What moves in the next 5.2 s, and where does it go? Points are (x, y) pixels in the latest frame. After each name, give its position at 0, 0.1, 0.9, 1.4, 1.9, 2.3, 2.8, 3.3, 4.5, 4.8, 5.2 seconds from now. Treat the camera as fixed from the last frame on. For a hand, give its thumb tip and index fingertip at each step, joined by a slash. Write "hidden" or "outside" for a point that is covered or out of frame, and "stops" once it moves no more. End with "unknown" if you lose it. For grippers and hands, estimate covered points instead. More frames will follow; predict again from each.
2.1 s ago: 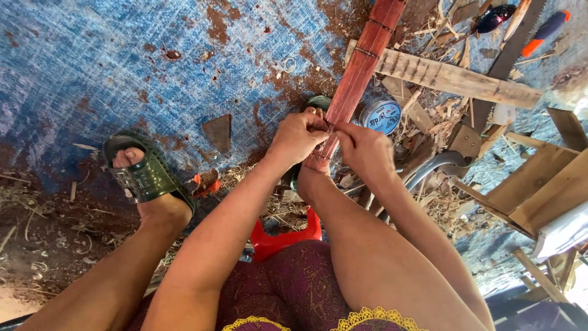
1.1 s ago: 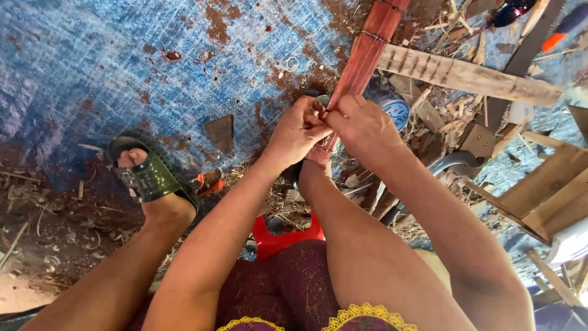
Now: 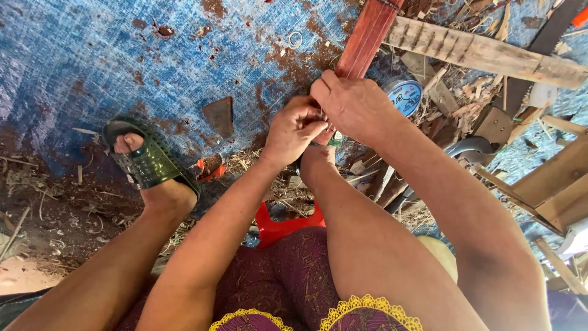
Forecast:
red wooden stringed instrument neck: (364, 39) (364, 38) (383, 58) (387, 59) (391, 60) (389, 58) (390, 56) (392, 55) (388, 57) stops
left hand: (326, 124)/(321, 114) (324, 122)/(322, 112) (351, 132)/(351, 126) (355, 135)/(354, 128) (355, 136)/(355, 130) (354, 137)/(354, 131) (358, 137)/(355, 130) (360, 138)/(359, 132) (357, 136)/(357, 130) (355, 135)/(353, 130) (353, 133)/(353, 128)
right hand: (327, 93)/(329, 94) (326, 92)/(329, 94) (366, 119)/(368, 116) (380, 134)/(376, 113) (374, 121)/(375, 117) (367, 122)/(370, 120) (369, 136)/(367, 117) (378, 131)/(375, 124) (376, 133)/(363, 118) (379, 133)/(378, 116) (370, 128)/(368, 121)

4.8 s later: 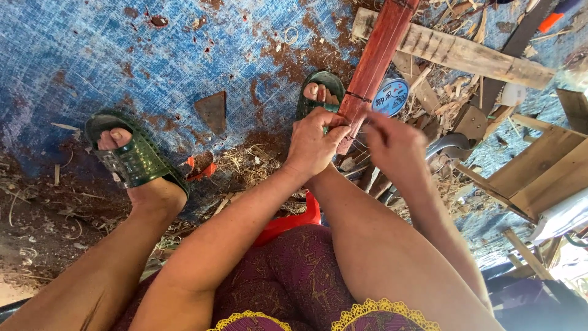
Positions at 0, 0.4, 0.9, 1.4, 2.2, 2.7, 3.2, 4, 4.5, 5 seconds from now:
left hand: (345, 129)/(344, 124) (344, 128)/(343, 122) (344, 127)/(343, 123) (343, 128)/(343, 125) (346, 127)/(344, 124) (346, 128)/(344, 125) (346, 128)/(344, 125) (345, 125)/(346, 121) (340, 119)/(342, 114) (341, 118)/(342, 114)
right hand: (369, 128)/(368, 111) (363, 122)/(361, 115) (365, 117)/(362, 113) (356, 117)/(351, 116) (371, 124)/(369, 124) (368, 129)/(366, 128) (372, 128)/(368, 128) (374, 107)/(369, 110) (361, 105)/(357, 106) (370, 109)/(365, 103)

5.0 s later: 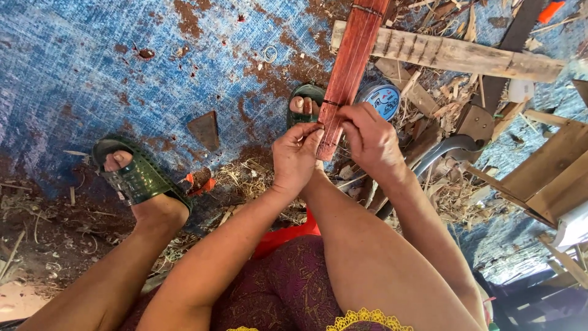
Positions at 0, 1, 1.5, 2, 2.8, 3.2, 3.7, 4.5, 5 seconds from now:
red wooden stringed instrument neck: (352, 56) (354, 57) (351, 59) (360, 64) (369, 66) (372, 67) (368, 64) (374, 67) (362, 61)
left hand: (320, 131)/(321, 127) (319, 129)/(321, 125) (322, 130)/(322, 125) (329, 134)/(328, 130) (347, 143)/(334, 132) (350, 146)/(336, 132) (351, 146)/(337, 128) (356, 169)/(341, 125) (343, 161)/(325, 116)
right hand: (343, 121)/(338, 115) (338, 141)/(329, 120) (329, 136)/(328, 127) (349, 141)/(346, 136) (364, 163)/(360, 159) (368, 168)/(367, 165) (362, 180)/(369, 186) (372, 204)/(363, 201) (363, 197)/(352, 201)

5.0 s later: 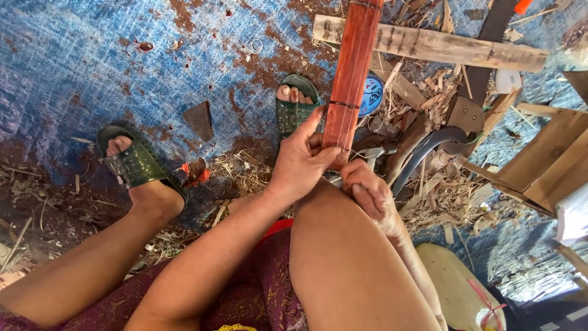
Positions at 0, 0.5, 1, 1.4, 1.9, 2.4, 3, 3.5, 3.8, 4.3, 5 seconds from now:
red wooden stringed instrument neck: (356, 55) (344, 63) (333, 57) (335, 62) (343, 61) (340, 63) (334, 58) (328, 57) stops
left hand: (337, 152)/(321, 109) (325, 148)/(308, 108) (308, 145)/(297, 114) (306, 151)/(310, 144) (314, 136)/(316, 128) (318, 130)/(319, 126) (313, 127)/(312, 124) (303, 120)/(302, 110) (301, 120)/(302, 118) (296, 121)/(299, 113) (291, 117)/(294, 106)
right hand: (354, 186)/(344, 191) (336, 168)/(329, 177) (310, 168)/(306, 170) (311, 157)/(306, 157) (327, 131)/(326, 132) (328, 125)/(330, 119) (322, 137)/(319, 115) (322, 132)/(310, 111) (323, 134)/(309, 113) (320, 135)/(309, 111) (317, 131)/(306, 110)

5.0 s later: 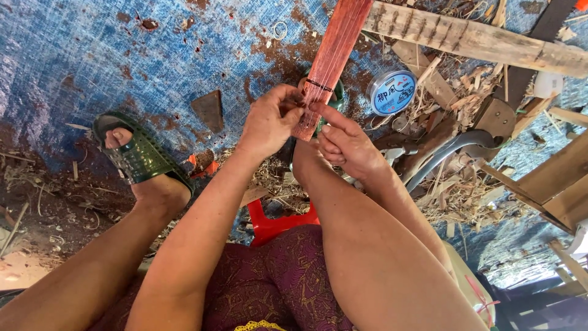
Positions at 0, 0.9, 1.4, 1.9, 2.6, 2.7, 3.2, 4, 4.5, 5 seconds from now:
red wooden stringed instrument neck: (339, 40) (337, 42) (334, 42) (336, 44) (327, 40) (328, 40) (325, 43) (326, 42) (332, 42) (334, 48)
left hand: (297, 112)/(301, 100) (303, 112)/(305, 109) (302, 110)/(305, 108) (295, 98)/(299, 89) (289, 89)/(294, 86) (291, 90)/(294, 88) (295, 93)/(300, 90) (292, 93)/(299, 90) (298, 93)/(307, 80) (304, 102)/(314, 88)
right hand: (326, 128)/(313, 104) (335, 122)/(326, 97) (319, 131)/(315, 102) (315, 126)/(304, 99) (320, 130)/(313, 102) (320, 127)/(314, 100) (319, 116)/(310, 93) (318, 113)/(314, 85) (316, 112)/(311, 89) (318, 108)/(307, 106)

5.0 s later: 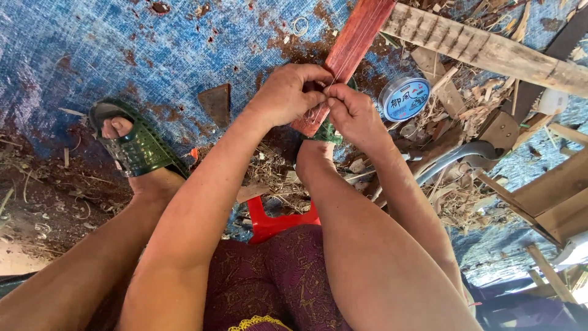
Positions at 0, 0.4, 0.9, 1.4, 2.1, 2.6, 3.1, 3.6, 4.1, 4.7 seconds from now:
left hand: (318, 95)/(330, 81) (322, 89)/(325, 89) (323, 92)/(328, 77) (324, 93)/(324, 87) (325, 93)/(321, 100) (323, 100)/(327, 96) (318, 103)/(327, 103) (321, 101)/(328, 101) (319, 98)/(321, 93) (320, 88)/(323, 77)
right hand: (331, 102)/(320, 99) (328, 101)/(322, 103) (335, 106)/(328, 100) (334, 109)/(326, 100) (321, 105)/(334, 96) (338, 99)/(334, 91) (351, 96)/(348, 83) (339, 106)/(333, 93) (334, 111)/(331, 87) (336, 112)/(332, 81)

